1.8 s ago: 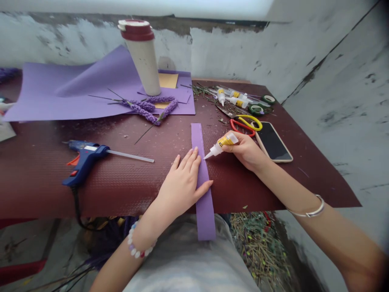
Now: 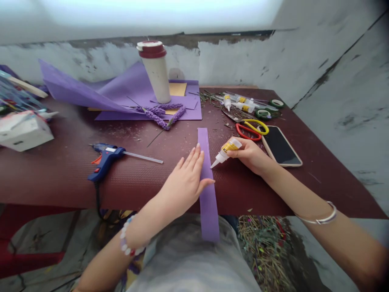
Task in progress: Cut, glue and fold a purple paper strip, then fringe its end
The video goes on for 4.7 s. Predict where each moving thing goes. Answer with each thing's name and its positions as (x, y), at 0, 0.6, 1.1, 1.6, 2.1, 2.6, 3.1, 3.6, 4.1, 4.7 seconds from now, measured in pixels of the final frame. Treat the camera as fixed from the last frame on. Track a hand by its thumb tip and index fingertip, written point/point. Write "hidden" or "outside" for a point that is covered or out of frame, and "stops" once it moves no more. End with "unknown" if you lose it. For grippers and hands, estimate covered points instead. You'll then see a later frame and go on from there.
small glue bottle with yellow label: (227, 150) (228, 150) (232, 144) (234, 140) (236, 136) (229, 130) stops
left hand: (210, 175)/(205, 153) (204, 132)/(202, 128) (198, 122)/(201, 120) (204, 112)/(205, 107) (195, 154)/(193, 160) (208, 170)/(209, 157) stops
right hand: (225, 155)/(228, 151) (225, 154)/(227, 149) (231, 144)/(231, 143) (235, 138)/(235, 139) (236, 134)/(237, 134) (225, 127)/(228, 128) (223, 129)/(228, 130) stops

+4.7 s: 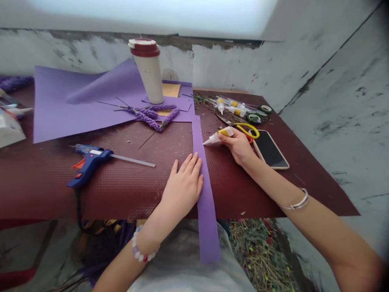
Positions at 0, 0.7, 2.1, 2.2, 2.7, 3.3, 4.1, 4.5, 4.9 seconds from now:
right hand: (216, 134)/(221, 134) (216, 140)/(221, 137) (217, 139)/(222, 136) (217, 138)/(222, 136) (218, 142)/(221, 140) (218, 138)/(223, 136) (217, 147)/(221, 144) stops

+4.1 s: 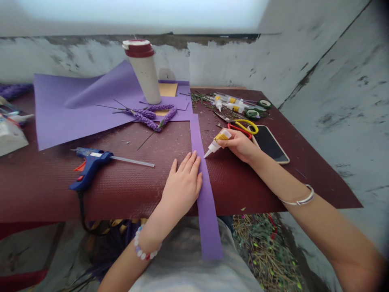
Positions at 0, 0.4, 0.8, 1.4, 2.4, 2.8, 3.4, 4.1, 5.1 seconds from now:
small glue bottle with yellow label: (219, 140) (220, 138) (219, 139) (220, 140) (220, 142) (223, 139) (224, 146) stops

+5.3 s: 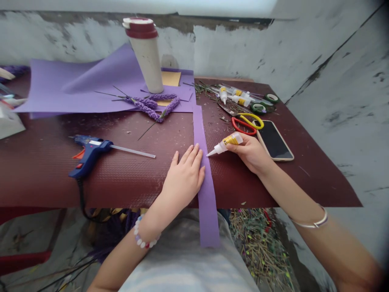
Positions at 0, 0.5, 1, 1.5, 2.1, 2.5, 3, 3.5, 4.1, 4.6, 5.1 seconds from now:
right hand: (224, 146)/(227, 142) (224, 148)/(229, 144) (225, 143)/(229, 141) (224, 152)/(230, 148) (224, 146)/(230, 143) (223, 148)/(229, 145) (223, 150)/(230, 147) (224, 146)/(229, 143) (227, 150)/(230, 147) (233, 142)/(230, 141) (232, 141)/(232, 139)

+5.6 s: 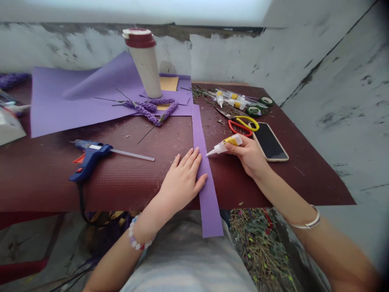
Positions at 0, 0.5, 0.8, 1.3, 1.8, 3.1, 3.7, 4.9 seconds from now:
small glue bottle with yellow label: (226, 144) (226, 145) (225, 144) (225, 148) (225, 145) (226, 151) (225, 154) (226, 157)
right hand: (223, 145)/(226, 143) (223, 143)/(226, 142) (222, 143)/(226, 142) (221, 148)/(225, 146) (221, 145)/(225, 143) (222, 152)/(227, 150) (222, 157)/(227, 153) (223, 159)/(229, 156)

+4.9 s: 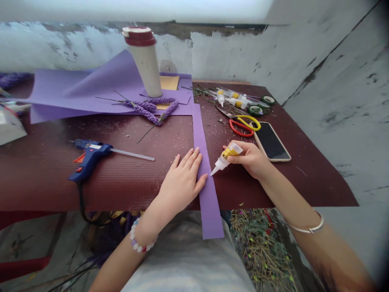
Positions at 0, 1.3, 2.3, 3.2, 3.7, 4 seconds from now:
small glue bottle with yellow label: (227, 157) (230, 158) (239, 173) (237, 176) (237, 176) (241, 180)
right hand: (224, 159)/(230, 156) (229, 162)/(230, 156) (236, 164)/(243, 183) (230, 170)/(232, 179) (230, 171)/(235, 184) (232, 174)/(235, 181)

